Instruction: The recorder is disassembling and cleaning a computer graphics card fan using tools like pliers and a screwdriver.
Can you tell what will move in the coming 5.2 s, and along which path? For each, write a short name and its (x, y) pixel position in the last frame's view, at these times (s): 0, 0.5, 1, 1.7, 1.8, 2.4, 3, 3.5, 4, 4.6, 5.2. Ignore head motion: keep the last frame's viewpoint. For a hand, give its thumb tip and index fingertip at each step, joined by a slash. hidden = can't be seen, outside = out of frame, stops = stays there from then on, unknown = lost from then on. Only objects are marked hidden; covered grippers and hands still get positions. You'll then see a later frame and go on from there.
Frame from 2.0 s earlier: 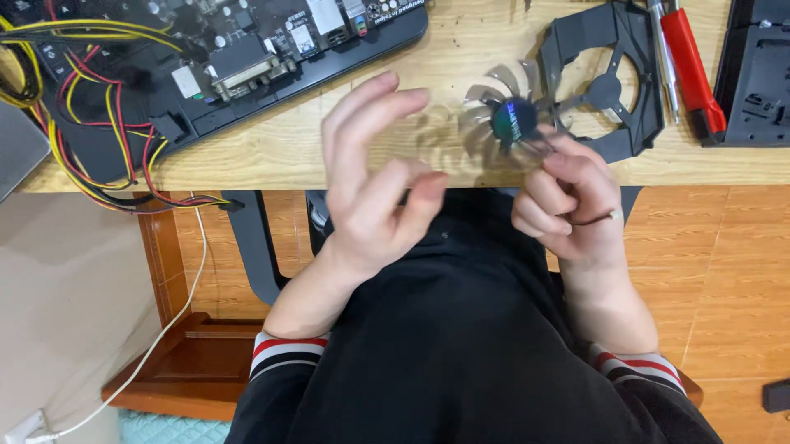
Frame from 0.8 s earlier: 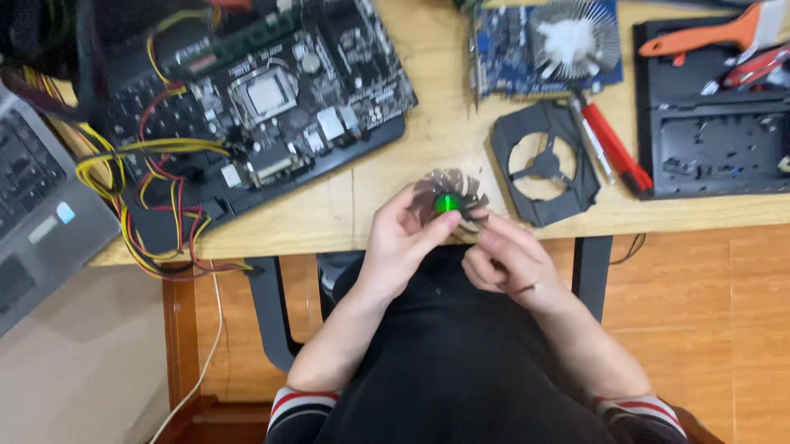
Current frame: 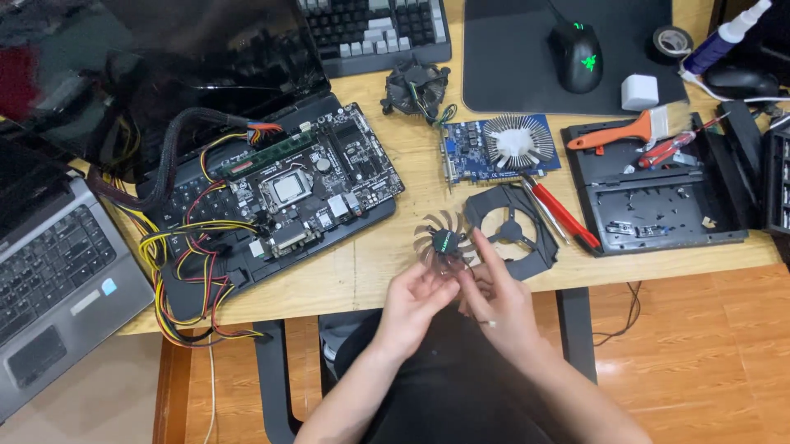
small translucent black fan with cable: (444, 243) (438, 245) (386, 245) (457, 273) (434, 267) (426, 264) (436, 270) (438, 260) (438, 260) (438, 260) (440, 266)
red utility knife: (562, 215) (562, 215) (562, 215) (562, 215) (562, 215) (560, 213) (601, 205) stops
red-handled screwdriver: (667, 149) (667, 149) (667, 149) (667, 149) (667, 149) (667, 149) (667, 149) (644, 155) (665, 146) (644, 153) (597, 217)
red reversible screwdriver shaft: (709, 125) (709, 125) (709, 125) (709, 125) (709, 125) (709, 125) (709, 125) (709, 125) (709, 125) (606, 187) (525, 237)
left hand: (447, 282)/(454, 257) (448, 288)/(453, 265) (401, 257)/(403, 242) (447, 286)/(449, 273) (430, 280)/(428, 263) (439, 305)/(435, 272) (444, 297)/(443, 266) (439, 282)/(425, 230) (418, 265)/(414, 240) (438, 288)/(423, 244) (442, 286)/(429, 257)
right hand: (461, 280)/(476, 231) (448, 293)/(474, 238) (473, 289)/(471, 272) (473, 294)/(491, 246) (500, 271)/(515, 234) (570, 229)/(576, 222) (647, 187)/(643, 175) (655, 169)/(644, 147) (621, 186)/(624, 174) (661, 161)/(647, 149) (618, 215)/(628, 196)

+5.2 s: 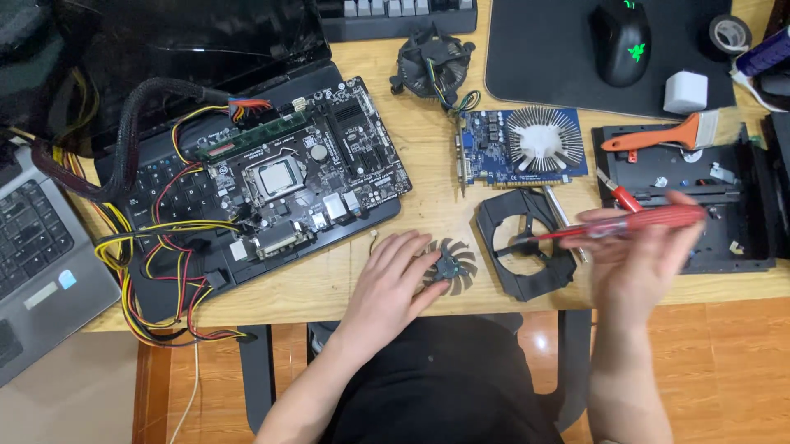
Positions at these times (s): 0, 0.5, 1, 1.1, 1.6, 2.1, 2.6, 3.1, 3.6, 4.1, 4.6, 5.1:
red-handled screwdriver: (630, 223) (552, 223) (543, 222) (546, 222) (542, 223) (544, 229) (533, 242) (525, 233) (521, 235) (523, 247) (522, 247) (525, 253)
red reversible screwdriver shaft: (543, 237) (488, 259) (481, 250) (481, 249) (477, 246) (477, 249) (471, 251) (471, 247) (476, 247) (474, 255) stops
right hand: (654, 224)/(666, 201) (546, 225)/(581, 191) (520, 230)/(565, 195) (520, 230)/(569, 196) (523, 239)/(584, 205) (523, 253)/(597, 221) (500, 253)/(578, 222) (488, 246)/(561, 200) (492, 248)/(552, 198) (489, 255)/(554, 211) (488, 256)/(553, 210) (489, 257)/(559, 209)

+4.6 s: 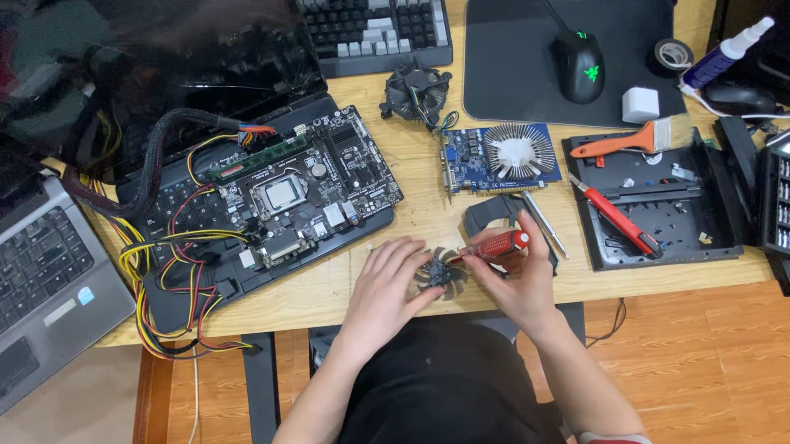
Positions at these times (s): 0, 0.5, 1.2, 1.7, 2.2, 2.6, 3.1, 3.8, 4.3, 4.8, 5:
red-handled screwdriver: (496, 245) (498, 249) (530, 264) (545, 276) (517, 275) (601, 250) (514, 266) (529, 261) (520, 255) (526, 258) (528, 268)
red reversible screwdriver shaft: (454, 258) (455, 259) (462, 287) (466, 285) (455, 298) (434, 296) (418, 289) (437, 305) stops
left hand: (441, 291)/(426, 252) (442, 292)/(426, 252) (440, 303)/(440, 287) (430, 297)/(433, 290) (447, 308)/(449, 289) (439, 307)/(441, 296) (427, 297)/(421, 289) (443, 307)/(445, 300) stops
right hand: (471, 261)/(520, 211) (471, 261)/(523, 208) (498, 282)/(552, 218) (510, 286)/(562, 220) (490, 293)/(512, 245) (574, 268)/(587, 238) (493, 283)/(494, 257) (514, 271)/(516, 247) (508, 274)/(505, 249) (516, 276)/(509, 251) (511, 285)/(511, 258)

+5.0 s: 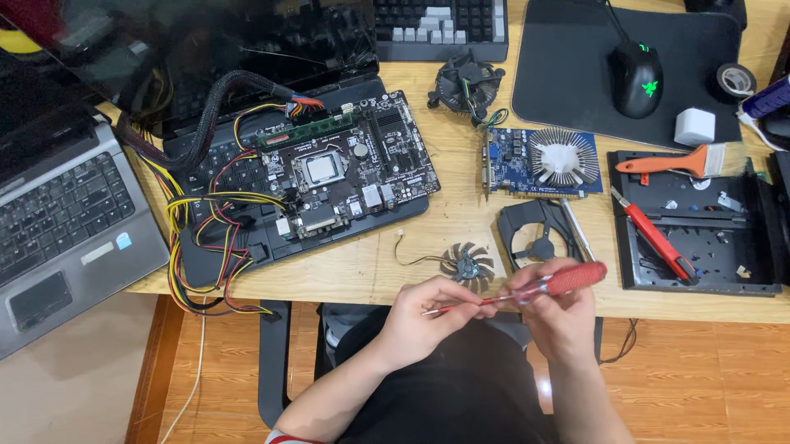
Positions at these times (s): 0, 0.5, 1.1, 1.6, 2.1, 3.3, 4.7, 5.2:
red-handled screwdriver: (560, 281) (546, 289) (562, 282) (550, 275) (541, 272) (538, 286) (536, 260) (547, 269)
red reversible screwdriver shaft: (467, 305) (464, 312) (493, 289) (493, 277) (488, 270) (487, 273) (487, 265) (490, 266)
left hand: (471, 311)/(476, 303) (479, 322)/(483, 302) (473, 301)/(476, 284) (462, 301)/(455, 260) (462, 295)/(459, 256) (466, 294)/(464, 255) (476, 282)/(477, 261) (476, 275)/(474, 260)
right hand: (541, 295)/(543, 268) (515, 307)/(522, 287) (525, 287)/(534, 277) (531, 274)/(538, 267) (517, 273)/(527, 263) (507, 283)/(509, 271) (511, 273)/(538, 241) (513, 273)/(524, 255)

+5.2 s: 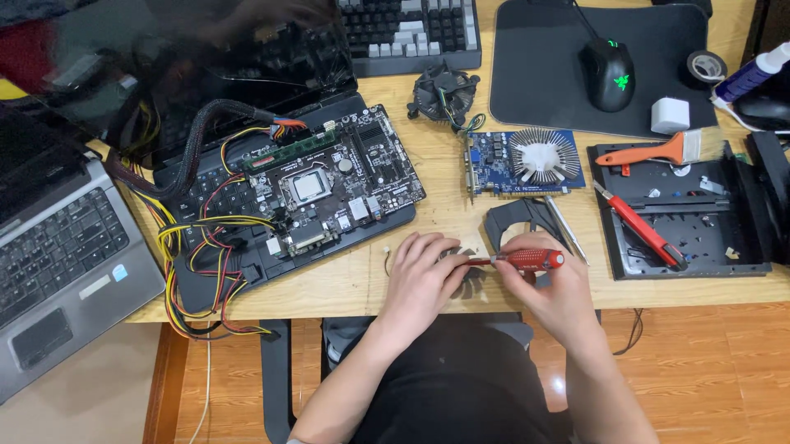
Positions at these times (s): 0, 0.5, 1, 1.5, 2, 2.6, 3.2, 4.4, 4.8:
black plastic fan shroud: (527, 234) (527, 234) (527, 234) (527, 234) (527, 234) (527, 234) (527, 234) (507, 264) (510, 264)
red utility knife: (641, 228) (641, 228) (641, 228) (641, 228) (641, 228) (677, 201) (639, 198) (633, 194) (633, 194)
red-handled screwdriver: (528, 259) (534, 262) (776, 219) (668, 185) (641, 184) stops
red reversible screwdriver shaft: (476, 261) (477, 264) (703, 264) hidden hidden (701, 174) (701, 174) (701, 174) hidden
left hand: (465, 271)/(462, 257) (454, 285)/(446, 250) (431, 274)/(435, 256) (430, 277)/(433, 261) (430, 276)/(434, 260) (430, 273)/(434, 256) (430, 273)/(434, 255) (445, 292)/(443, 266) (455, 299)/(441, 248)
right hand: (499, 266)/(508, 248) (505, 266)/(513, 256) (766, 203)/(751, 211) (675, 200)/(694, 189) (657, 193)/(660, 176) (690, 196)/(667, 190) (634, 221)/(629, 190) (498, 299)/(500, 262) (495, 324)/(497, 261)

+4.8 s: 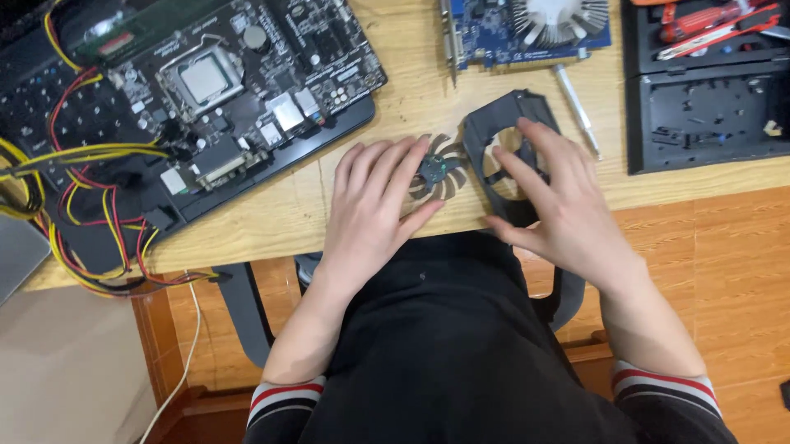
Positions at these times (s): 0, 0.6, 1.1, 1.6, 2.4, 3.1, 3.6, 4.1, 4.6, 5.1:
small translucent black fan with cable: (433, 168) (432, 165) (465, 167) (476, 170) (491, 175) (522, 168) (522, 171) (540, 185) (518, 222) (463, 187)
black plastic fan shroud: (516, 158) (584, 144) (571, 152) (397, 173) (437, 179) (432, 182) (438, 181) (454, 180) (465, 177) (455, 182)
left hand: (440, 204)/(420, 139) (425, 194)/(428, 166) (460, 194)/(469, 143) (374, 206)/(376, 186) (413, 209)/(405, 167) (440, 257)/(389, 154) (442, 249)/(411, 134) (454, 244)/(410, 134) (469, 243)/(423, 146) (467, 243)/(436, 152)
right hand: (488, 229)/(498, 151) (702, 139)/(611, 125) (677, 125)/(577, 121) (459, 224)/(462, 151) (513, 175)/(510, 140) (541, 158)/(530, 145) (521, 219)/(515, 150) (534, 231)/(560, 136) (523, 264)/(540, 171) (467, 239)/(471, 150)

